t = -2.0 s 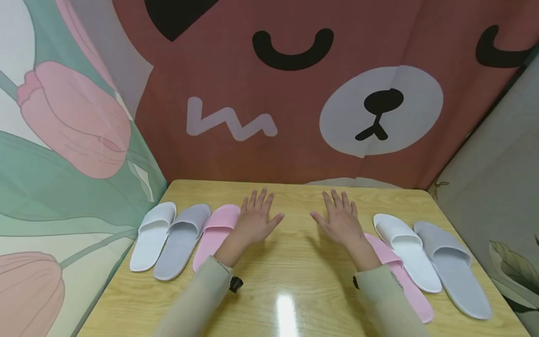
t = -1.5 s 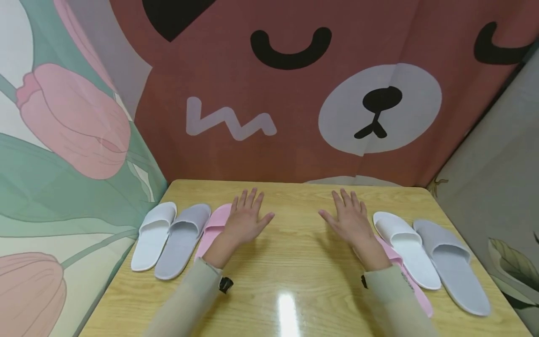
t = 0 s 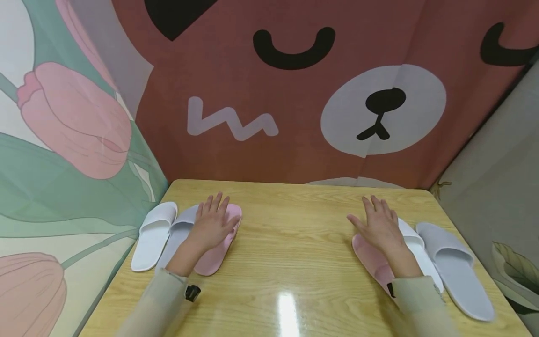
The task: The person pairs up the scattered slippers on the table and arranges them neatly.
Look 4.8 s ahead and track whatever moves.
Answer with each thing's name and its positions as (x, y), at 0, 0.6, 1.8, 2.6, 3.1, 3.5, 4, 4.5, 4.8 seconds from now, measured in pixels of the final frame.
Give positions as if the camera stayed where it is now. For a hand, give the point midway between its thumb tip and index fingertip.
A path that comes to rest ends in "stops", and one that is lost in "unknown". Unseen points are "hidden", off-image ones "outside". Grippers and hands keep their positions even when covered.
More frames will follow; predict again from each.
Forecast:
left hand: (235, 207) (220, 208) (188, 207) (172, 208) (170, 209) stops
right hand: (359, 206) (374, 210) (394, 219) (394, 224) (393, 226) stops

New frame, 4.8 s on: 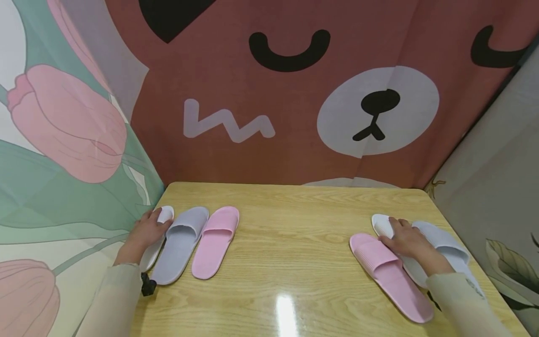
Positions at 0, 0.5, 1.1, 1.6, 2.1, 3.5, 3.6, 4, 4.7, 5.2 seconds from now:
white slipper: (153, 241) (153, 240) (151, 239) (153, 237) (155, 235) (167, 232) (169, 231) (175, 229) (185, 226) (193, 225)
white slipper: (404, 252) (404, 251) (402, 248) (401, 242) (398, 238) (385, 232) (383, 232) (378, 230) (371, 228) (367, 227)
left hand: (166, 215) (165, 215) (164, 213) (165, 209) (168, 206) (181, 199) (182, 198) (188, 197) (197, 195) (205, 193)
right hand: (389, 228) (390, 228) (389, 224) (388, 218) (387, 213) (376, 208) (375, 208) (370, 206) (364, 204) (358, 203)

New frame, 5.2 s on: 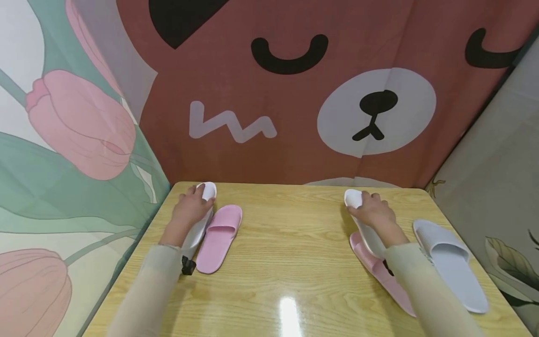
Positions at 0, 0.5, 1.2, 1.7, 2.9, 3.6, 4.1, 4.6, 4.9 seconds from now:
white slipper: (198, 216) (205, 216) (212, 215) (217, 215) (234, 212) (242, 213) (249, 211) (255, 210) (260, 210)
white slipper: (366, 224) (362, 223) (358, 221) (354, 220) (347, 217) (343, 216) (339, 215) stops
left hand: (209, 191) (217, 191) (223, 189) (228, 190) (245, 189) (254, 189) unknown
right hand: (358, 201) (354, 201) (351, 200) (348, 199) (343, 195) (337, 194) (335, 193) (333, 192) (331, 190)

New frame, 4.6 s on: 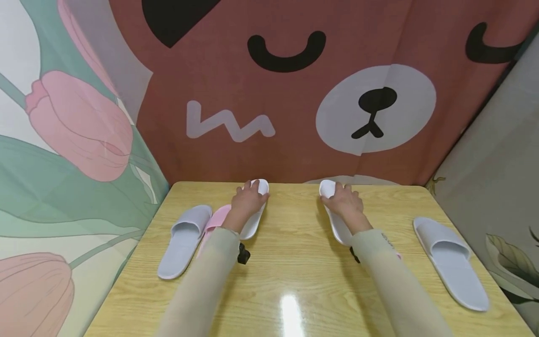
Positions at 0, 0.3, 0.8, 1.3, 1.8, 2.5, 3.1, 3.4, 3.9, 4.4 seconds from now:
white slipper: (254, 210) (259, 210) (264, 210) (267, 209) (270, 209) (276, 209) (280, 212) (282, 213) stops
white slipper: (337, 213) (335, 211) (332, 211) (329, 210) (325, 209) (318, 211) (315, 213) (313, 214) stops
left hand: (266, 187) (269, 187) (275, 187) (278, 187) (281, 187) (286, 188) (290, 190) stops
right hand: (333, 191) (331, 189) (328, 189) (325, 188) (322, 188) (315, 189) (312, 193) stops

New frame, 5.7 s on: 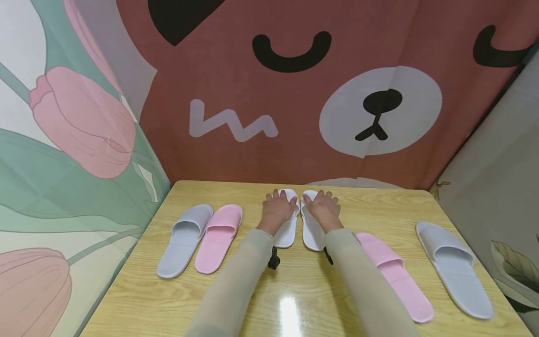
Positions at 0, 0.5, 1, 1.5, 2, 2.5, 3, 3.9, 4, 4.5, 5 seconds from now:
left hand: (291, 194) (291, 193) (288, 192) (282, 191) (273, 190) (262, 192) (252, 193) (239, 201) (238, 203) (232, 207) (229, 213)
right hand: (316, 196) (317, 192) (320, 191) (324, 190) (332, 188) (339, 190) (345, 191) (360, 201) (361, 203) (369, 214) (372, 221)

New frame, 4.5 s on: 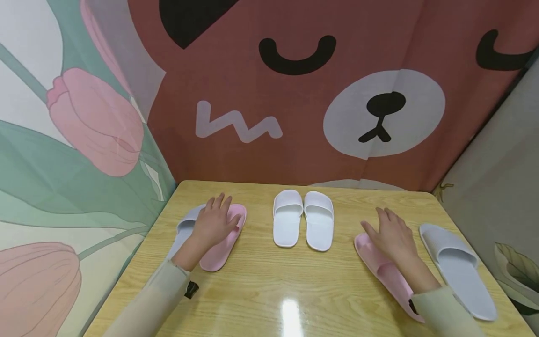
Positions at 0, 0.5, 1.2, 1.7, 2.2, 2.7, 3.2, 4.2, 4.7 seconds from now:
left hand: (237, 206) (234, 212) (235, 217) (236, 219) (238, 219) (241, 220) stops
right hand: (373, 215) (375, 222) (374, 231) (372, 238) (370, 242) (368, 245) (368, 249) (369, 252) (370, 253)

